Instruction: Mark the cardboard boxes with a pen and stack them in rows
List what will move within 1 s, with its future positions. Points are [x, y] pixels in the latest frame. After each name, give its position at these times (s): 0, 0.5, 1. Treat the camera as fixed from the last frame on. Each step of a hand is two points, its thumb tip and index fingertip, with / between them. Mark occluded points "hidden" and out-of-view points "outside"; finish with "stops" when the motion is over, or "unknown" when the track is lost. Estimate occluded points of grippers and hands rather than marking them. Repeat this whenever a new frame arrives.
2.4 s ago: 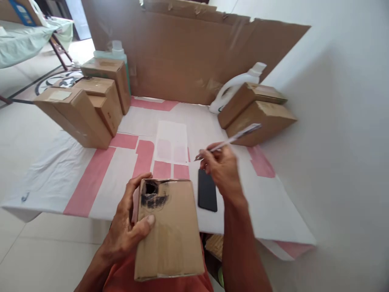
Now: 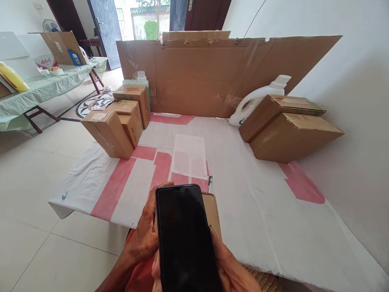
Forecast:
large cardboard box with a black-scribbled corner hole: [210, 215] [214, 223] [219, 223]
left hand: [177, 220]/[178, 191] [174, 215]/[169, 183] [181, 218]/[174, 185]

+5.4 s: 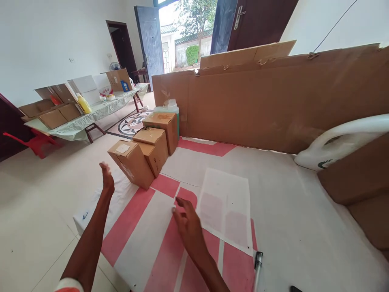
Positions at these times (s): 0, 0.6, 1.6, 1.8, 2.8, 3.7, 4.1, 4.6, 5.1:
narrow cardboard box with a white label: [131, 165] [190, 204] outside [180, 290] outside outside outside outside outside
pen with a black grip: [258, 270] [258, 270] [258, 270] [258, 270] [258, 270] [258, 270] outside outside [314, 278]
left hand: [104, 164]/[119, 153] [160, 242]/[164, 218] outside outside [198, 256]/[195, 226] [197, 245]/[199, 224] [201, 267]/[202, 227] stops
right hand: [176, 206]/[175, 198] [196, 238]/[195, 231] outside/[233, 270] [251, 289]/[220, 267] [205, 237]/[208, 246] [245, 272]/[255, 281] [264, 280]/[261, 286] [219, 261]/[218, 262] [264, 236]/[261, 237]

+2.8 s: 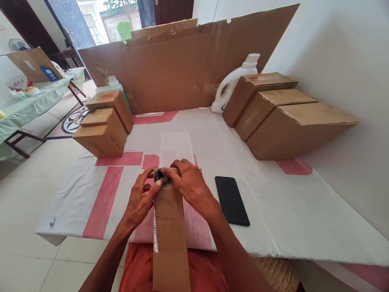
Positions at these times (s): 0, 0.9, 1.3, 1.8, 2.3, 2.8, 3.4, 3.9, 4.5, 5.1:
narrow cardboard box with a white label: [169, 231] [168, 222] [168, 223] [172, 226] [169, 221] [171, 221] [172, 222] [174, 237] [170, 220] [170, 215]
pen with a black grip: [195, 178] [195, 178] [220, 176] [189, 176] [211, 151] [197, 181] stops
black smartphone: [232, 200] [232, 200] [232, 200] [232, 200] [232, 200] [232, 200] [225, 202] [180, 180] [217, 187] [221, 193]
left hand: [160, 180]/[156, 169] [162, 180]/[161, 169] [167, 190]/[163, 169] [169, 191]/[165, 168] [168, 190]/[164, 168] [170, 188]/[165, 168] [170, 189]/[166, 168] [172, 186]/[168, 167] [169, 188]/[165, 167] [150, 192]/[152, 177]
right hand: [162, 168]/[166, 174] [193, 181]/[199, 184] [201, 178]/[201, 182] [173, 176]/[173, 179] [195, 153]/[195, 156] [197, 188]/[201, 185] [219, 197]/[220, 198] [189, 164]/[166, 178] [215, 177]/[225, 192] [226, 193]/[228, 195]

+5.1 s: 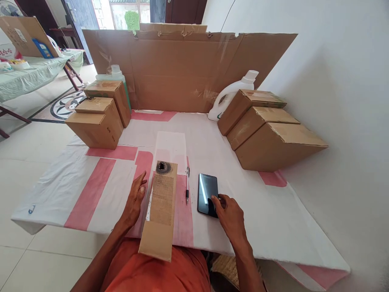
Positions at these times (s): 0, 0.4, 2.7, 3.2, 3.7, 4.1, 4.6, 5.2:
narrow cardboard box with a white label: [159, 211] [158, 209] hidden [294, 164] stops
small flat cardboard box with printed text: [92, 131] [92, 131] [92, 131] [123, 141] [159, 175] [164, 170] [165, 188] [165, 223]
left hand: [142, 187]/[145, 173] [140, 210]/[152, 192] [76, 122]/[63, 124] [110, 158]/[115, 153] [137, 192]/[141, 177] [146, 213]/[138, 177] [150, 190]/[150, 167] [148, 196]/[145, 183]
right hand: [213, 194]/[214, 196] [154, 267]/[169, 204] [165, 160]/[164, 159] [136, 152]/[140, 142] [182, 179]/[179, 173] [187, 185]/[193, 164] [184, 179]/[177, 177] [170, 190]/[175, 180]

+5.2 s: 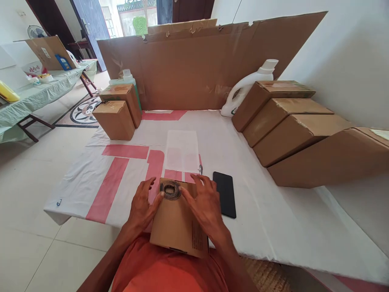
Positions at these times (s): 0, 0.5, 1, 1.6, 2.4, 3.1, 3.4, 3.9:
pen with a black grip: [201, 170] [201, 170] [201, 170] [197, 183] [189, 196] [204, 187] [214, 159] [194, 166]
left hand: [161, 193]/[158, 181] [165, 186]/[167, 179] [172, 202]/[165, 175] stops
right hand: [183, 188]/[188, 178] [185, 179]/[187, 175] [203, 171]/[204, 173] [203, 184]/[202, 182] [175, 190]/[174, 188] [189, 183]/[189, 186] [200, 158]/[198, 160] [192, 171]/[196, 168]

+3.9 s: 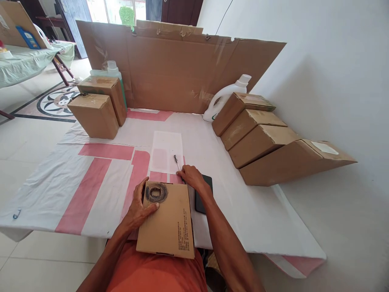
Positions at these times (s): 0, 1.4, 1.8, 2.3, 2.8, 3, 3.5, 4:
small flat cardboard box with printed text: [167, 219] [163, 226] [166, 222] [167, 219] [167, 219] [167, 223] [165, 203] [178, 208]
black smartphone: [204, 195] [158, 209] [186, 192] [204, 190] [202, 187] stops
left hand: [157, 203]/[146, 178] [154, 198]/[151, 183] [157, 203]/[147, 179] [157, 202]/[147, 179] [135, 214]/[138, 194] [138, 228]/[143, 203] [134, 210]/[147, 195] [152, 231]/[148, 199]
right hand: [177, 172]/[180, 169] [166, 187]/[144, 198] [194, 177]/[178, 182] [203, 182]/[206, 188] [196, 220]/[192, 203] [181, 260]/[194, 216] [194, 196]/[186, 183] [190, 226]/[204, 203]

